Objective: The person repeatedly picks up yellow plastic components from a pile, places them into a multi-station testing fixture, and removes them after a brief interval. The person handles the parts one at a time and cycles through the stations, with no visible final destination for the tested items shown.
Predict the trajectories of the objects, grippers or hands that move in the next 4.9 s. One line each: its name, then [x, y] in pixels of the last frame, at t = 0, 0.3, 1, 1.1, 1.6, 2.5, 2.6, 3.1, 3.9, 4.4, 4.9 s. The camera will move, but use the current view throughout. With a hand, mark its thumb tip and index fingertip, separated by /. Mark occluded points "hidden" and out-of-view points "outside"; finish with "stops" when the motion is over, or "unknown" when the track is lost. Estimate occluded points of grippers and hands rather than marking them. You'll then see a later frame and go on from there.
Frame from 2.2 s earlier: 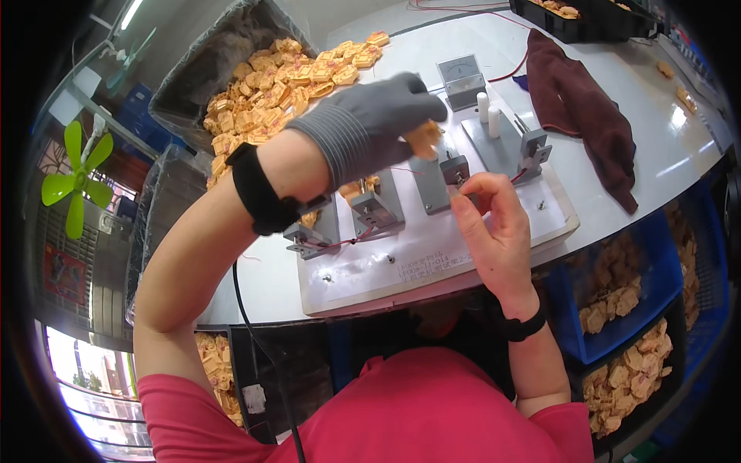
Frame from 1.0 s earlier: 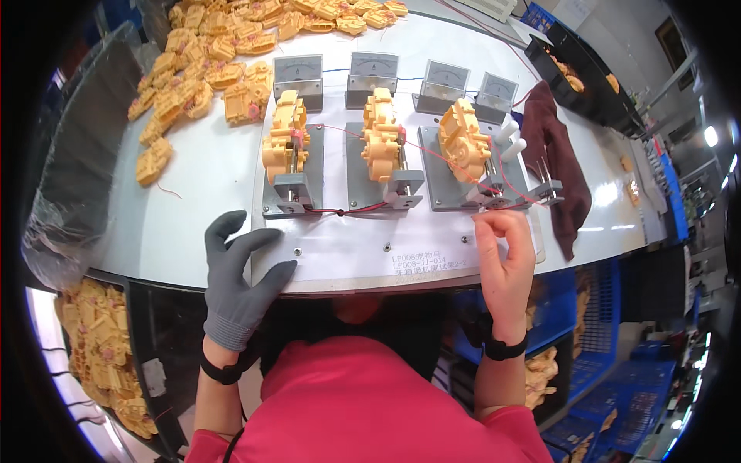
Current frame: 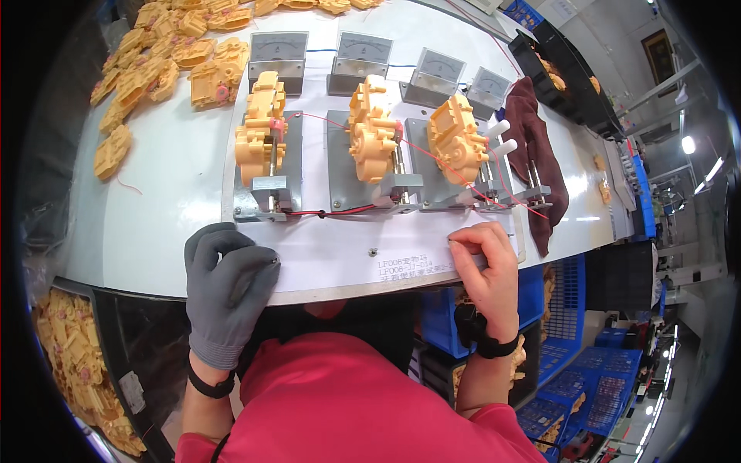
left hand: [267, 272]/[264, 257] [268, 272]/[266, 258] [266, 269]/[264, 256] [266, 269]/[264, 256] [270, 266]/[266, 253] [277, 272]/[274, 257] [280, 272]/[275, 257] [286, 259]/[278, 250] [291, 253]/[279, 248] [293, 254]/[279, 248] [287, 257]/[277, 248]
right hand: [455, 247]/[457, 239] [457, 247]/[457, 239] [459, 239]/[460, 234] [459, 238]/[461, 235] [404, 256]/[407, 241] [387, 257]/[389, 248] [389, 257]/[390, 246] [393, 255]/[394, 243] [401, 249]/[402, 239] [405, 248]/[404, 241] [393, 254]/[393, 245]

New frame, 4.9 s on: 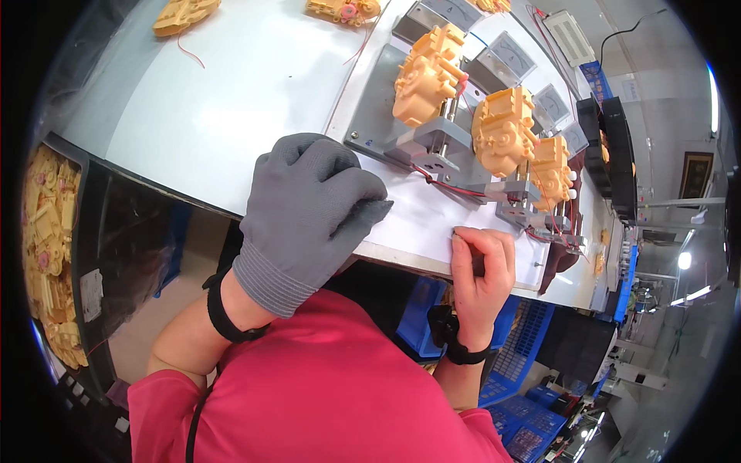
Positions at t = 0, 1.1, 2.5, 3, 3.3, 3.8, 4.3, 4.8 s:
left hand: [370, 205]/[367, 192] [358, 205]/[360, 192] [355, 206]/[357, 193] [356, 212]/[361, 197] [337, 219]/[351, 203] [324, 230]/[336, 207] [337, 220]/[350, 203] [345, 209]/[362, 189]
right hand: [452, 241]/[460, 234] [448, 241]/[457, 233] [505, 252]/[508, 248] [412, 244]/[432, 226] [394, 240]/[419, 218] [387, 251]/[408, 221] [380, 238]/[401, 221] [384, 229]/[421, 201]

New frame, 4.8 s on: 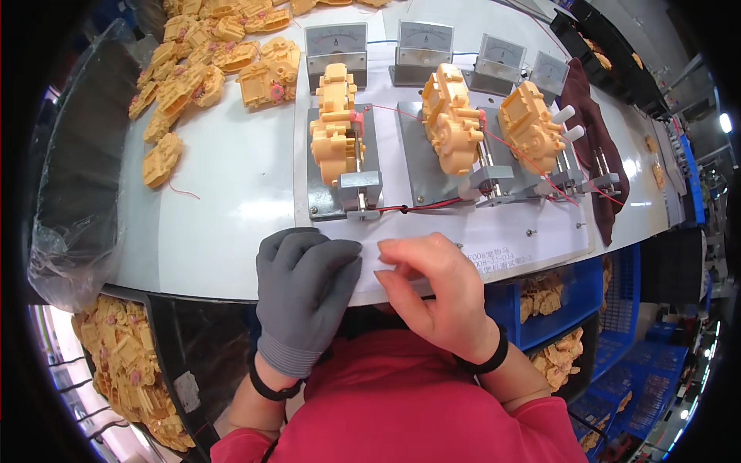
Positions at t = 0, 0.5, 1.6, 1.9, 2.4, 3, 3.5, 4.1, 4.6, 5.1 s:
yellow plastic gearbox with red wire: [335, 124] [335, 124] [543, 304] hidden hidden hidden hidden hidden hidden hidden
left hand: [346, 267]/[347, 247] [321, 102]/[308, 78] [465, 383]/[517, 324] [307, 284]/[295, 236] [335, 276]/[336, 248] [346, 282]/[347, 254] [352, 281]/[350, 253] [369, 271]/[365, 247] [356, 274]/[352, 249] [343, 277]/[340, 250]
right hand: [379, 274]/[387, 242] [340, 261]/[356, 191] [547, 306]/[554, 300] [572, 282]/[572, 275] [458, 252]/[460, 242] [458, 256]/[462, 242] [463, 256]/[466, 243] [476, 249]/[479, 235] [460, 252]/[468, 240] [455, 252]/[463, 243]

